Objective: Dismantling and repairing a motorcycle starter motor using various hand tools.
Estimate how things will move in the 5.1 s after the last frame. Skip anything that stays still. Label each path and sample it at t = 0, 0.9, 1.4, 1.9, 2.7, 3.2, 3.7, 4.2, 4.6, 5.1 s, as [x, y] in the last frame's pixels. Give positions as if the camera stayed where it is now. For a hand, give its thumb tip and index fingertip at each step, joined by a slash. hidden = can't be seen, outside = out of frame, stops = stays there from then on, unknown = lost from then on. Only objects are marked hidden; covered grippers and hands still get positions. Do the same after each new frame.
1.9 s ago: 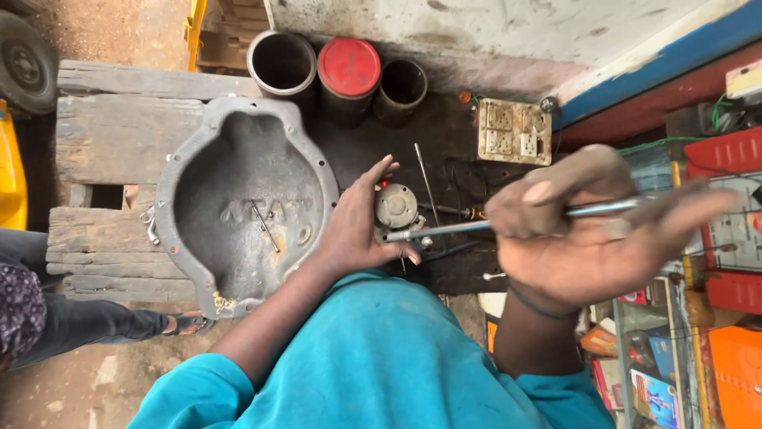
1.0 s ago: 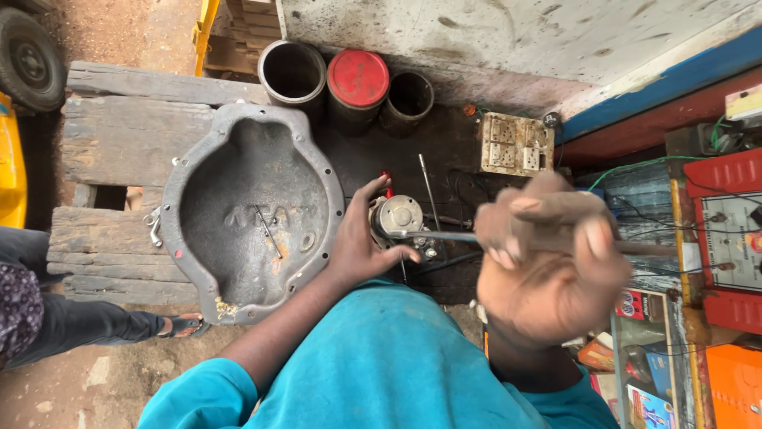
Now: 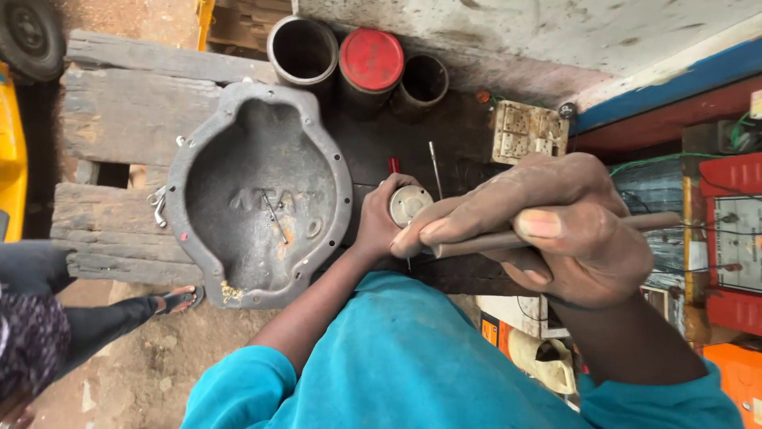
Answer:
steel T-handle socket wrench: [512, 238] [516, 186] [459, 186] [467, 235] [391, 195] [422, 191] [447, 176] [431, 186] [443, 193] [504, 201]
starter motor: [411, 209] [407, 204] [403, 197] [400, 193] [408, 210] [408, 210] [408, 210] [408, 210] [424, 220] [420, 224]
orange-handled soldering iron: [484, 221] [484, 221] hidden hidden [466, 205] [501, 210] [484, 95] [474, 93] [496, 119] [496, 119]
left hand: [436, 222]/[415, 189] [434, 223]/[416, 182] [433, 220]/[412, 182] [420, 234]/[414, 168] [423, 213]/[443, 203] [439, 211]/[457, 191] [451, 213]/[456, 196] [443, 217]/[442, 203] [453, 217]/[456, 194] [481, 240]/[527, 190]
right hand: [533, 231]/[456, 224] [505, 135]/[458, 120] [516, 214]/[492, 158] [669, 186]/[548, 249] [460, 229]/[475, 194] [497, 220]/[510, 208] [475, 101]/[489, 96] [477, 88]/[496, 77] [452, 198]/[441, 188] [429, 212]/[428, 208]

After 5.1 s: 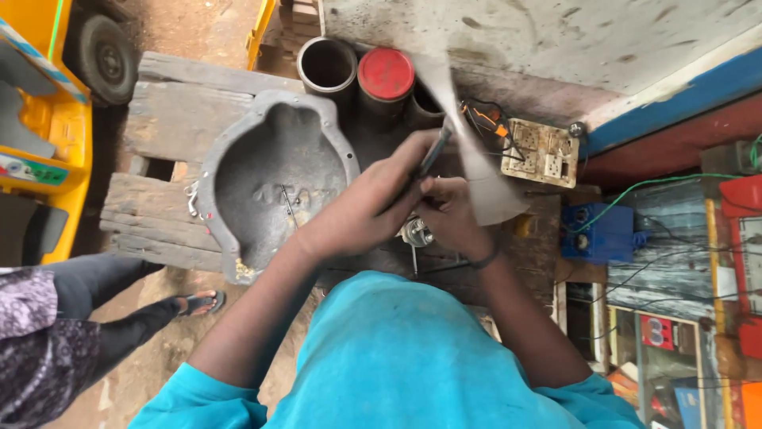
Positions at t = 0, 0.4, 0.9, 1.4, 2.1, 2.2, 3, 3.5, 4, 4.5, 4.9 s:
steel T-handle socket wrench: [435, 149] [398, 127] [384, 143] [412, 157] [355, 147] [374, 155] [404, 166] [416, 149] [442, 153] [579, 169] [483, 223]
starter motor: [414, 226] [400, 216] [400, 219] [407, 222] [410, 220] [411, 217] [408, 215] [407, 212] [411, 208] [406, 208] [403, 203]
left hand: [422, 192]/[446, 131] [406, 171]/[413, 151] [408, 184]/[418, 166] [391, 212]/[423, 184] [401, 214]/[398, 196] [406, 215]/[394, 187] [401, 216]/[405, 179] [390, 208]/[403, 177] [399, 216]/[401, 191] [405, 212]/[386, 209] [403, 206]/[389, 201]
right hand: [411, 203]/[411, 199] [395, 199]/[402, 176] [388, 208]/[400, 181] [402, 209]/[402, 165] [405, 180]/[406, 155] [411, 171]/[405, 159] [401, 160]/[380, 135] [413, 149]/[385, 129] [461, 148]/[414, 150] [625, 170]/[563, 160] [480, 207]/[469, 213]

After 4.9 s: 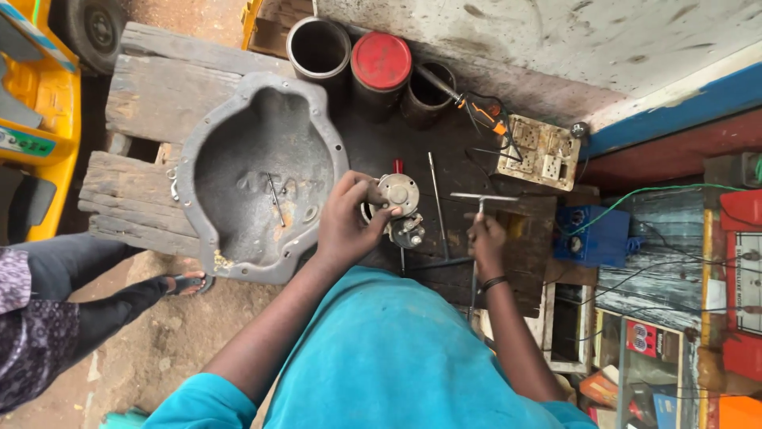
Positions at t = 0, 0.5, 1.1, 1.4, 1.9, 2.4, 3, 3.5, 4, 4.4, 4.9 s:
long thin through bolt: hidden hidden hidden hidden hidden hidden [396, 217] [407, 208] [399, 196] [356, 182] [265, 200]
left hand: [395, 209]/[381, 203] [405, 217]/[388, 194] [399, 207]/[386, 198] [393, 211]/[396, 200] [400, 210]/[394, 198] [401, 211]/[398, 194] [410, 219]/[386, 202] [404, 215]/[389, 202] [389, 212]/[396, 202] [341, 179]/[343, 165] [262, 196]/[257, 191]
right hand: [481, 212]/[469, 217] [463, 224]/[471, 217] [441, 224]/[446, 215] [396, 251]/[422, 209] [395, 248]/[423, 218] [396, 247]/[422, 218] [392, 252]/[420, 221] [395, 250]/[422, 218] [396, 249]/[423, 218] [398, 246]/[425, 219] [407, 245]/[424, 212]

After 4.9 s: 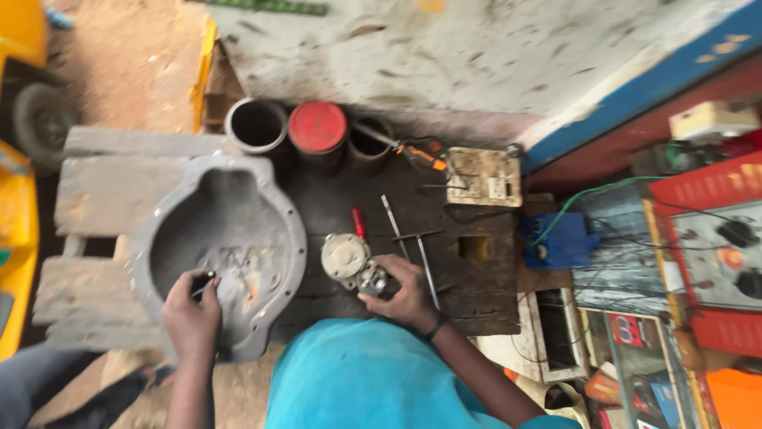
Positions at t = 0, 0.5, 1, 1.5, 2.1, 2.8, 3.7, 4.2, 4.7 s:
starter motor: [350, 261] [348, 261] [345, 285] [343, 259] [344, 259] [343, 258] [343, 261] [335, 259] [327, 256]
long thin through bolt: [215, 282] [238, 263] [215, 260] stops
yellow T-handle socket wrench: hidden outside hidden hidden [450, 260] [516, 141] outside outside outside
yellow T-handle socket wrench: hidden outside outside outside outside outside outside outside [565, 75]
left hand: [213, 278]/[207, 274] [229, 265]/[232, 251] [316, 296]/[302, 243] [367, 292]/[348, 231] [368, 287]/[354, 230] [358, 278]/[361, 265] [352, 282]/[353, 269] [344, 281]/[343, 266] [330, 279]/[337, 265]
right hand: [363, 295]/[374, 260] [383, 295]/[371, 261] outside unknown

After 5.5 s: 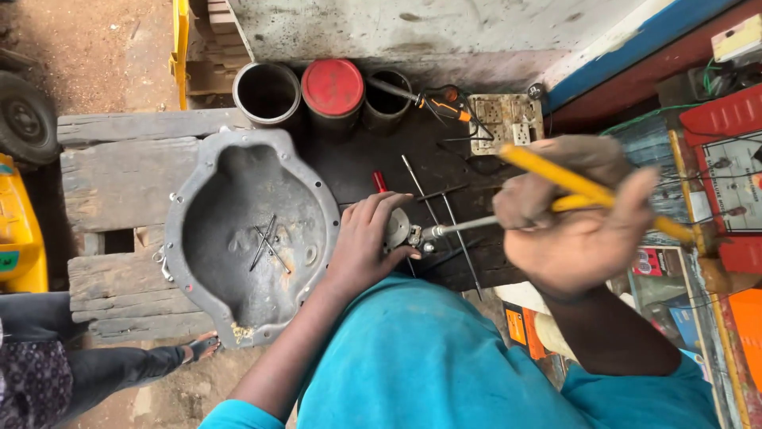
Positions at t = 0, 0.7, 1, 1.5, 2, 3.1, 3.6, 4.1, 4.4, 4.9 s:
starter motor: [399, 230] [400, 233] [389, 228] [388, 233] [389, 230] [391, 214] [392, 221] [392, 210] [391, 229] [417, 234]
yellow T-handle socket wrench: [542, 209] [539, 236] [528, 240] [484, 234] [491, 220] [504, 257] [498, 231] [478, 260] [491, 278] [488, 231]
left hand: [417, 257]/[406, 195] [417, 256]/[407, 203] [403, 252]/[360, 209] [345, 237]/[408, 233] [350, 223]/[395, 217] [355, 200]/[402, 206] [357, 196]/[406, 201] [358, 200]/[402, 199] [378, 233]/[361, 209] [427, 252]/[441, 221]
right hand: [664, 173]/[548, 154] [636, 205]/[544, 184] [613, 217]/[535, 196] [532, 195]/[457, 177] [534, 194]/[475, 174] [499, 272]/[448, 272] [442, 263]/[390, 243] [431, 249]/[406, 235] [512, 278]/[439, 261] [479, 212]/[462, 208]

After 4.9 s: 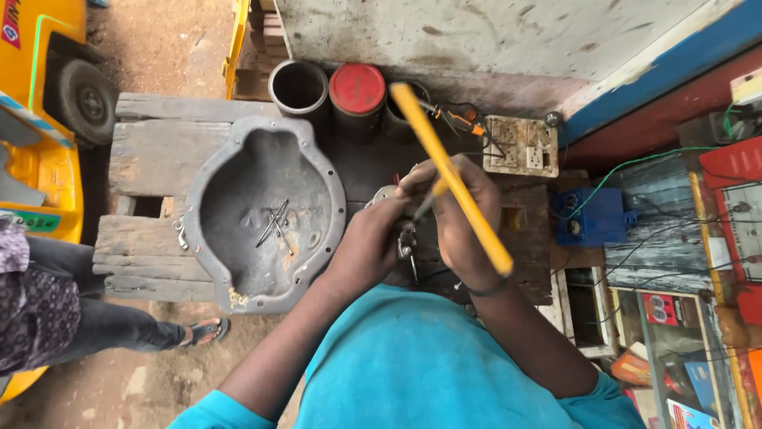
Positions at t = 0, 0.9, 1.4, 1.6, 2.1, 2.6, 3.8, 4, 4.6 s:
yellow T-handle socket wrench: [438, 191] [434, 199] [459, 184] [469, 180] [524, 182] [523, 230] [483, 232] [475, 237] [456, 244]
small metal nut: hidden hidden hidden hidden [400, 236] [406, 232] [273, 227] [266, 231] hidden
left hand: [402, 234]/[416, 203] [393, 245]/[392, 222] [393, 243]/[391, 227] [395, 240]/[390, 228] [402, 239]/[392, 231] [403, 242]/[394, 230] [277, 228]/[268, 223] [268, 232]/[260, 230] [341, 221]/[341, 219]
right hand: [438, 181]/[427, 181] [420, 211]/[420, 190] [450, 186]/[443, 167] [464, 180]/[456, 161] [523, 180]/[519, 163] [529, 217]/[528, 212] [493, 211]/[492, 212] [485, 221]/[485, 222] [465, 226]/[456, 225]

